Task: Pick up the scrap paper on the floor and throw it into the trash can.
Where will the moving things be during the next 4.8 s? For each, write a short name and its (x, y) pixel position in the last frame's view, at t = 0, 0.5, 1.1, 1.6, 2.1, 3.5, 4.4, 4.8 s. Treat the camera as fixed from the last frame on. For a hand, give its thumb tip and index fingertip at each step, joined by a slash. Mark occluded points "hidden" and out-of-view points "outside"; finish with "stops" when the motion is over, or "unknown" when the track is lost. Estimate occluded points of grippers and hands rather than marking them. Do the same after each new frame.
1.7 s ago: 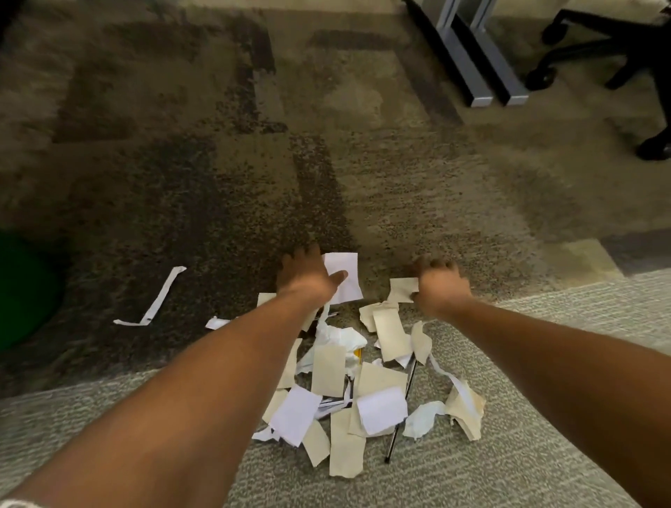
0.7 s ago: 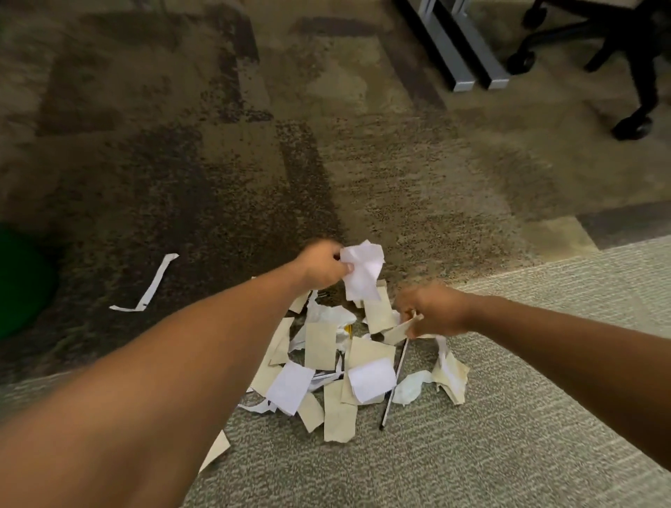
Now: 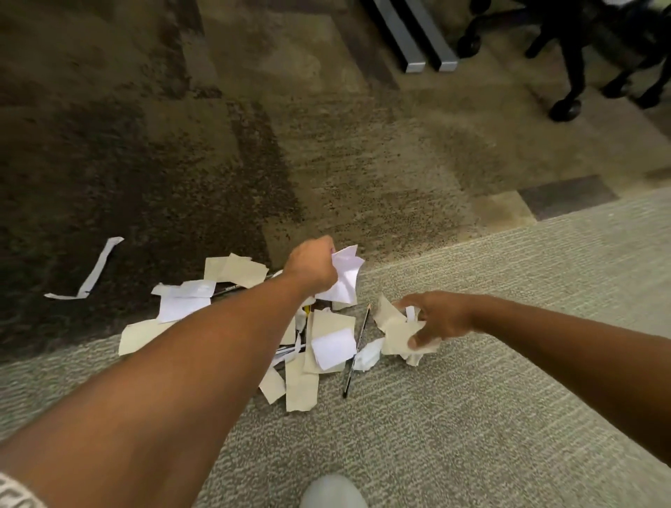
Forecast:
bunch of white and beige paper scraps: (344, 275) (319, 250) (171, 201) outside outside hidden hidden hidden
bunch of beige paper scraps: (401, 333) (393, 327) (265, 222) outside outside hidden hidden hidden
beige paper scraps with white strip: (94, 272) (94, 272) (94, 272) (94, 272) (94, 272) (105, 254) (175, 318) (188, 323)
stack of white and beige paper pieces: (189, 299) (189, 299) (189, 299) (189, 299) (189, 299) (180, 302) (232, 278) (230, 284)
left hand: (324, 266)/(330, 257) (302, 243)/(306, 236) (162, 197)/(160, 180) outside outside (81, 287)/(82, 271) (163, 327)/(169, 313) (161, 342)/(186, 295)
right hand: (411, 345)/(397, 306) (397, 337)/(410, 331) (270, 238)/(282, 234) outside outside (193, 301)/(198, 291) (243, 284)/(256, 265) (243, 287)/(254, 268)

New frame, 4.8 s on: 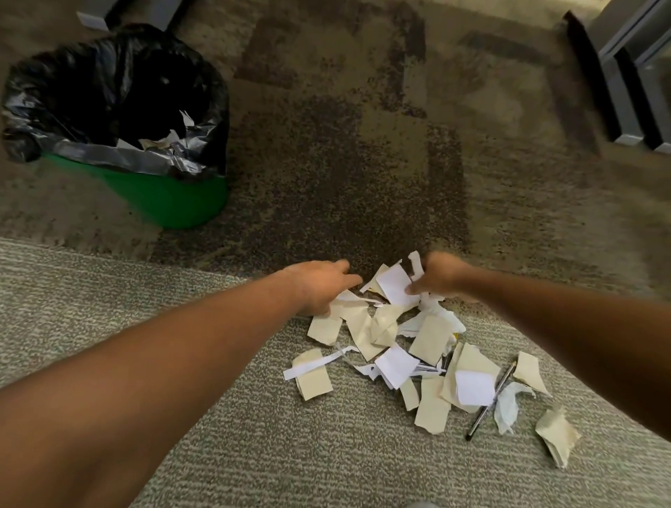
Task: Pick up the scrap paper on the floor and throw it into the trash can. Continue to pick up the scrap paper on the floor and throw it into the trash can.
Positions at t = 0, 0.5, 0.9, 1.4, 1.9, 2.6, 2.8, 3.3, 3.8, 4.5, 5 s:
beige paper scraps with white strip: (344, 301) (330, 275) (329, 308) (346, 318) (329, 246) (65, 19) (39, 42) hidden hidden hidden hidden
stack of white and beige paper pieces: (396, 284) (397, 260) (376, 320) (404, 315) (395, 238) (180, 33) (112, 48) hidden hidden hidden hidden
beige paper and crumpled white tissue: (433, 333) (433, 333) (433, 333) (433, 333) (433, 333) (433, 333) (433, 333) (433, 333) (433, 333) (432, 332) (462, 309)
left hand: (328, 308)/(357, 277) (322, 280)/(313, 272) (329, 307)/(318, 302) (334, 326)/(342, 292) (329, 243)/(320, 241) (103, 34)/(100, 62) (89, 40)/(68, 72) (145, 68)/(144, 106) (325, 185)/(311, 208) (370, 270)/(389, 259) (361, 286)/(378, 272)
right hand: (406, 291)/(419, 278) (403, 271)/(405, 266) (386, 329)/(392, 323) (412, 321)/(413, 305) (407, 247)/(399, 239) (193, 63)/(206, 51) (130, 68)/(152, 54) (203, 94)/(221, 70) (376, 240)/(369, 213) (431, 341)/(430, 294) (457, 311)/(464, 299)

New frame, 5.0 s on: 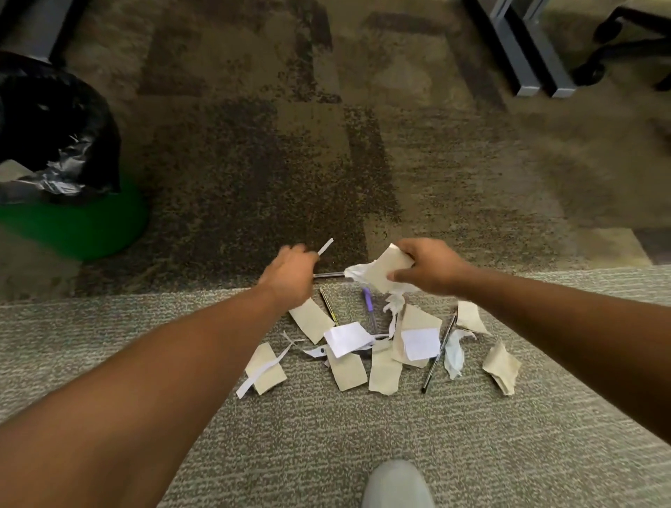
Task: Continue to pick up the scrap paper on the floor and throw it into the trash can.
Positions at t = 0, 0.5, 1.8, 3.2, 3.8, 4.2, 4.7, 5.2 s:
beige paper and crumpled white tissue: (386, 272) (408, 262) (422, 334) (380, 256) (293, 208) (116, 48) outside (41, 157)
white paper and strips with beige scraps: (347, 338) (347, 338) (325, 354) (270, 367) (242, 313) (94, 164) outside hidden
thin white paper strip: (325, 247) (362, 295) hidden (339, 289) stops
left hand: (299, 273)/(315, 257) (329, 297)/(335, 295) (342, 338)/(341, 328) (266, 365)/(266, 341) (236, 316)/(237, 291) (93, 169)/(83, 130) outside outside
right hand: (388, 276)/(393, 263) (410, 265)/(416, 257) (425, 339)/(420, 324) (393, 258)/(382, 248) (306, 210)/(298, 201) (106, 39)/(114, 26) outside/(20, 63) (123, 116)/(134, 111)

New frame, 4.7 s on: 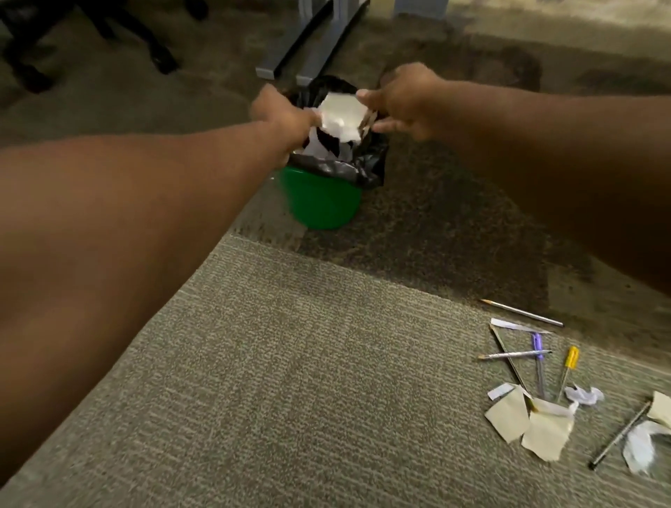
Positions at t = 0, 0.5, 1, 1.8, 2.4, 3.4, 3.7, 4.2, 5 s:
beige paper and crumpled white tissue: (342, 115) (341, 149) stops
beige scraps with crumpled white strip: (546, 430) (546, 430) (546, 430) (546, 430) (547, 430) (552, 431) (562, 416) (545, 446) (512, 409)
crumpled beige and white paper wad: outside outside outside outside hidden outside outside outside (585, 470)
left hand: (314, 109)/(287, 97) (322, 175)/(327, 164) (348, 237)/(332, 235) (565, 361)/(553, 348) (566, 409)/(555, 395) (604, 393)/(597, 391) (584, 413)/(571, 401) (552, 451)/(568, 435) (514, 405)/(515, 373)
right hand: (358, 91)/(376, 89) (425, 135)/(430, 132) (463, 183)/(462, 187) (636, 389)/(637, 382) (661, 461)/(657, 454) outside outside outside (573, 457)/(559, 436)

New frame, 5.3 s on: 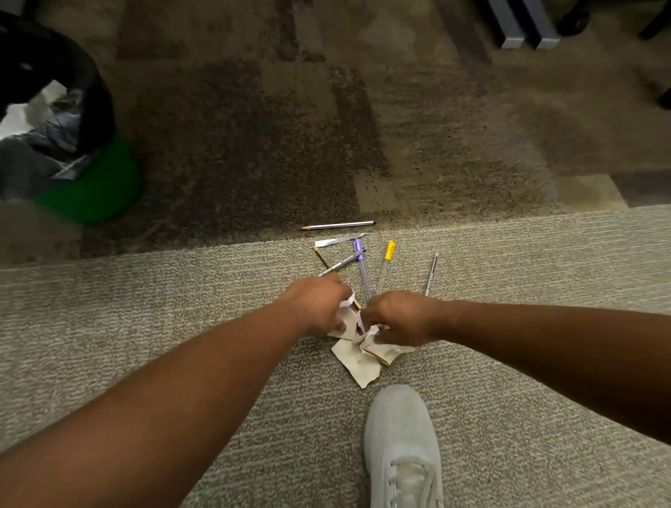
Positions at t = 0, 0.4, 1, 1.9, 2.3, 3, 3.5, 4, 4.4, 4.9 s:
beige scraps with crumpled white strip: (347, 323) (355, 343) (346, 305) (244, 215) (235, 191) (189, 153) (188, 137) outside outside hidden
crumpled beige and white paper wad: (386, 346) (410, 296) (370, 232) (345, 251) (333, 221) (356, 247) (346, 230) (125, 91) (38, 106) (38, 106)
thin white paper strip: (334, 241) (334, 241) (334, 241) (331, 245) (330, 247) (299, 242) stops
left hand: (349, 321)/(349, 292) (356, 331)/(355, 311) (340, 305)/(339, 283) (235, 210)/(224, 193) (224, 186)/(212, 166) (173, 145)/(153, 130) (168, 126)/(149, 113) outside outside (23, 6)/(68, 53)
right hand: (374, 337)/(364, 326) (402, 290)/(397, 278) (367, 227)/(361, 208) (336, 251)/(332, 231) (330, 223)/(326, 215) (362, 250)/(354, 244) (343, 234)/(340, 229) (90, 90)/(84, 80) outside (293, 196)/(302, 198)

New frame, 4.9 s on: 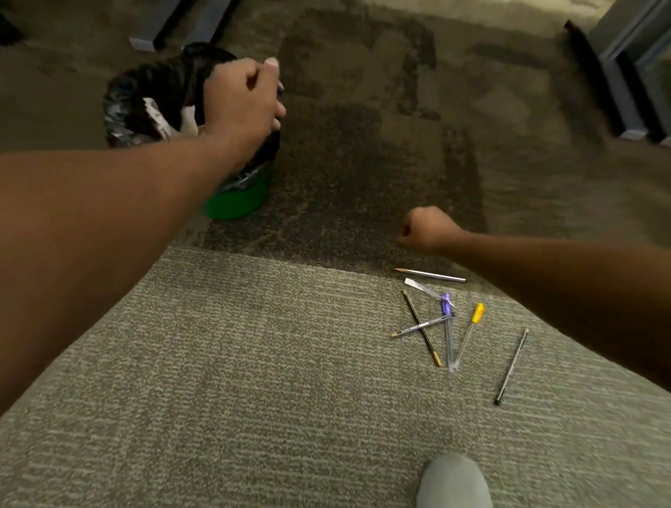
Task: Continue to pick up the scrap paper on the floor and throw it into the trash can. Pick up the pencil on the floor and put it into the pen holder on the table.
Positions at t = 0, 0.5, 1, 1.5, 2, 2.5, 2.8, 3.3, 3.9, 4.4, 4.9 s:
thin white paper strip: (424, 289) (419, 280) (317, 156) (195, 96) hidden hidden hidden hidden hidden hidden hidden
silver and black pencil: (512, 367) (512, 367) (512, 367) (512, 367) (512, 367) (512, 367) (513, 365) (459, 259) (418, 265) (428, 229) outside
silver and black pencil: (431, 274) (431, 274) (431, 274) (431, 274) (431, 274) (431, 274) (431, 274) (431, 274) (415, 272) (432, 238) hidden
silver patterned pencil: (421, 326) (421, 326) (421, 326) (421, 326) (421, 326) (421, 326) (437, 320) (428, 327) (430, 354) (391, 277) (475, 47)
black pencil with gold end: (423, 329) (423, 329) (423, 329) (423, 329) (423, 329) (423, 329) (423, 329) (423, 329) (428, 356) (404, 271) outside
left hand: (269, 59)/(278, 94) (334, 119)/(334, 150) (281, 115)/(280, 141) (171, 94)/(178, 117) (362, 187)/(352, 184) (438, 313)/(424, 306) (442, 328)/(424, 317) (418, 325)/(421, 316) (413, 335)/(424, 332) (396, 287)/(388, 291) (499, 66)/(569, 69)
right hand: (399, 239)/(407, 243) (435, 287)/(439, 288) (330, 166)/(332, 170) (241, 97)/(237, 90) (397, 219)/(395, 219) (513, 320)/(524, 327) (506, 341)/(527, 358) (460, 265)/(464, 273) (426, 272)/(431, 265) (439, 248)/(441, 248) outside

